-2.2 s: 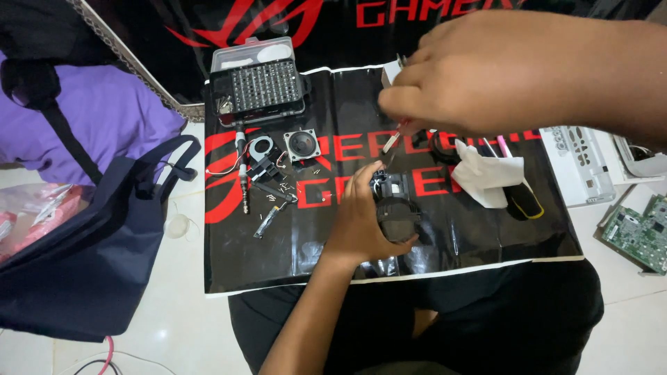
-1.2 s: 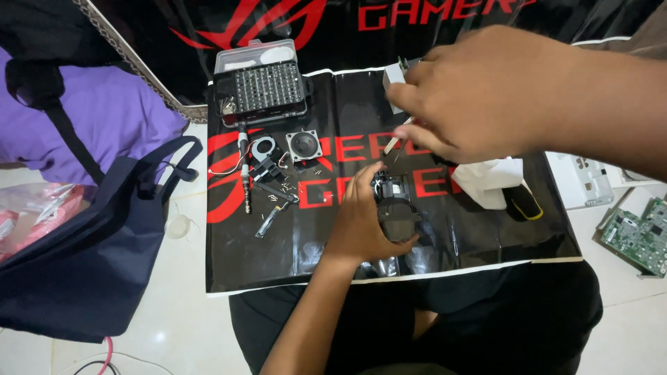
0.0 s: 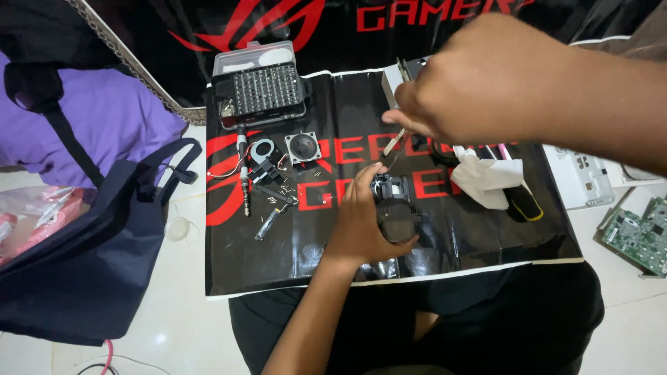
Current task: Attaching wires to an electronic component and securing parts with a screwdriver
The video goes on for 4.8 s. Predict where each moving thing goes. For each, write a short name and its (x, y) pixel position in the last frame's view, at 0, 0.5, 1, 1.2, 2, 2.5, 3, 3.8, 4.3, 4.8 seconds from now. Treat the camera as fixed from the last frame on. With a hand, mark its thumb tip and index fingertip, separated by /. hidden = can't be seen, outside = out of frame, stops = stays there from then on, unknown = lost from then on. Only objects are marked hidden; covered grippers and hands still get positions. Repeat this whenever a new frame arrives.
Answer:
red-handled screwdriver: (406, 135) (405, 135) (403, 136) (405, 136) (408, 121) (413, 117) (426, 123) (419, 126) (417, 115) (413, 124)
left hand: (414, 234)/(380, 166) (414, 233)/(380, 165) (415, 233)/(380, 165) (415, 233)/(380, 165) (415, 234)/(381, 165) (416, 235)/(382, 166) (417, 235)/(385, 167) (417, 236)/(386, 165) (419, 238)/(383, 167) (383, 178)/(382, 155)
right hand: (400, 121)/(434, 102) (420, 111)/(439, 97) (416, 118)/(425, 95) (400, 121)/(426, 93) (411, 120)/(401, 74) (421, 107)/(431, 80) (426, 114)/(465, 104) (410, 127)/(440, 115) (407, 120)/(441, 98) (417, 131)/(430, 110)

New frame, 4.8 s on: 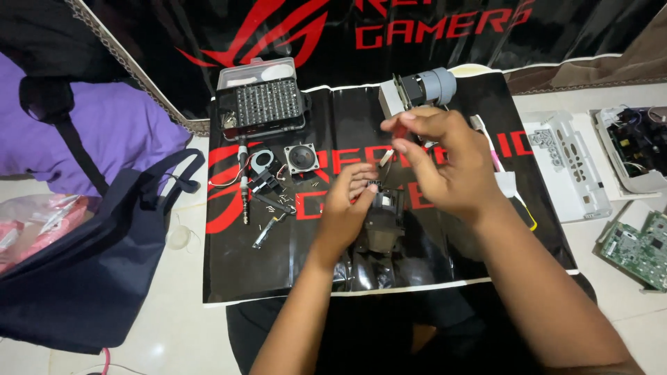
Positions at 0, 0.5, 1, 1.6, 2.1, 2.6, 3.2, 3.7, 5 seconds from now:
red-handled screwdriver: (397, 140) (401, 146) (408, 137) (407, 136) (401, 135) (412, 135) (405, 130) (413, 135) (398, 131)
right hand: (401, 146)/(412, 128) (394, 153)/(423, 138) (403, 140)/(428, 126) (415, 142)/(429, 129) (402, 146)/(426, 133) (399, 132)/(432, 128) (416, 136)/(424, 117) (406, 128)/(433, 117) (399, 141)/(429, 119)

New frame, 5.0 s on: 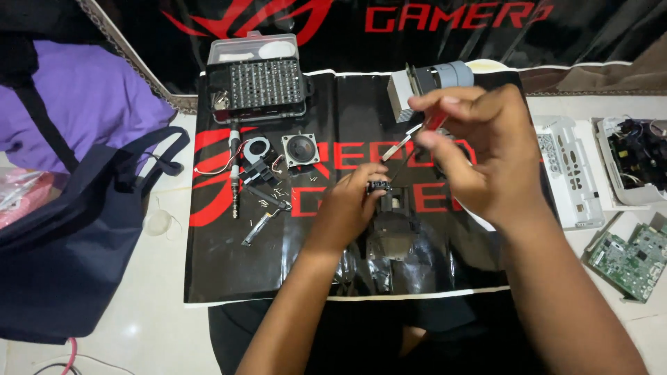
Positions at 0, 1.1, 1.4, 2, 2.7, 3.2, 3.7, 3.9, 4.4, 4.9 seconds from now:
red-handled screwdriver: (427, 131) (430, 132) (434, 134) (433, 136) (432, 140) (434, 136) (421, 130) (444, 130) (436, 125) (443, 139)
right hand: (426, 142)/(468, 121) (442, 133)/(481, 121) (441, 129)/(490, 114) (440, 130)/(489, 118) (442, 133)/(495, 123) (427, 141)/(481, 117) (432, 129)/(465, 112) (440, 122)/(498, 111) (439, 132)/(483, 101) (441, 119)/(474, 111)

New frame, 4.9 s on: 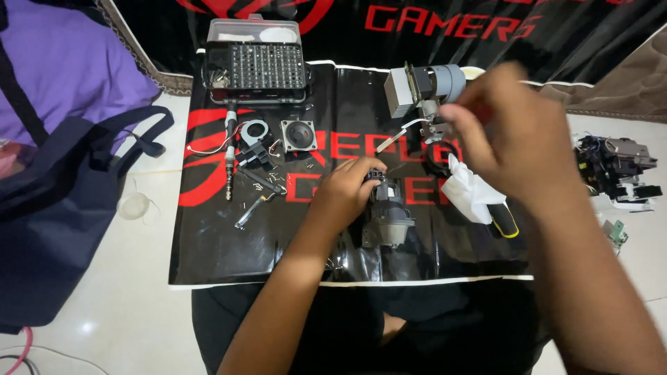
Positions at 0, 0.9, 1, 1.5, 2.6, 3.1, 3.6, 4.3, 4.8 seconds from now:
red-handled screwdriver: (443, 130) (429, 142) (429, 145) (415, 143) (417, 145) (417, 146) (422, 138) (427, 142) (525, 150)
right hand: (442, 111)/(473, 106) (440, 130)/(466, 110) (444, 136)/(447, 120) (444, 134)/(438, 117) (437, 125)/(446, 97) (452, 128)/(439, 104) (462, 137)/(444, 102) (460, 127)/(452, 102) (543, 160)/(544, 148)

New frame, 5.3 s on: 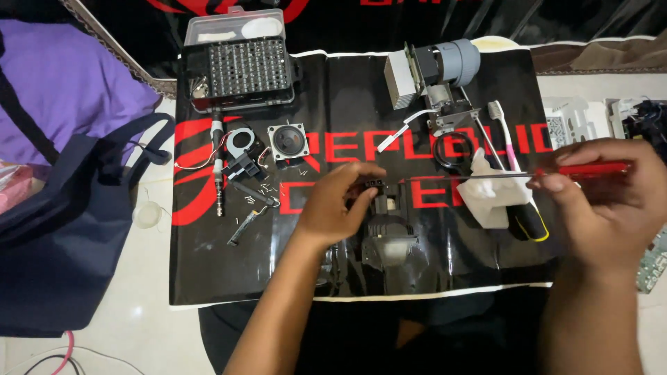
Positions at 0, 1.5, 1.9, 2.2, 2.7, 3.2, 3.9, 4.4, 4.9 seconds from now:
red-handled screwdriver: (537, 174) (408, 180) (408, 177) (415, 171) (419, 177) (421, 177) (422, 167) (419, 167) (414, 167)
black and grey projector lamp module: (391, 226) (383, 227) (382, 227) (383, 226) (382, 220) (367, 203) (364, 194) (366, 197) (368, 204)
left hand: (370, 194)/(380, 172) (363, 183)/(369, 175) (363, 183)/(369, 175) (362, 184)/(369, 176) (359, 186)/(363, 173) (353, 186)/(357, 172) (358, 184)/(358, 174) (360, 188)/(362, 175) (359, 183)/(358, 164)
right hand: (547, 174)/(584, 157) (394, 186)/(386, 182) (395, 191)/(385, 178) (404, 185)/(399, 169) (406, 193)/(399, 177) (411, 193)/(402, 179) (413, 190)/(409, 177) (410, 191)/(408, 176) (405, 186)/(404, 178)

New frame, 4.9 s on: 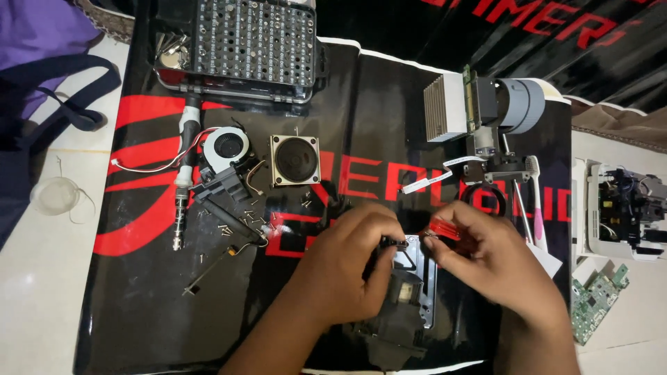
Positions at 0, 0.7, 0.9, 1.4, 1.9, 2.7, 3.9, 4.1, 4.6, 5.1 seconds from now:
red-handled screwdriver: (446, 230) (458, 243) (445, 247) (446, 246) (455, 251) (459, 281) (446, 248) (462, 240) (300, 203) (315, 176)
black and grey projector lamp module: (401, 295) (394, 303) (390, 307) (389, 312) (389, 316) (389, 307) (404, 315) (398, 321) (396, 296) (399, 297)
left hand: (389, 255)/(397, 235) (391, 254)/(397, 232) (393, 251)/(401, 230) (404, 268)/(405, 252) (396, 272)/(401, 250) (396, 258)/(401, 236) (405, 264)/(417, 233) (393, 264)/(406, 241) (392, 252)/(385, 235) (390, 249)/(382, 236)
right hand: (430, 250)/(430, 240) (433, 256)/(437, 245) (428, 258)/(429, 239) (422, 259)/(430, 245) (422, 262)/(425, 252) (436, 283)/(436, 283) (426, 255)/(427, 244) (447, 251)/(447, 235) (304, 231)/(309, 207) (317, 192)/(316, 180)

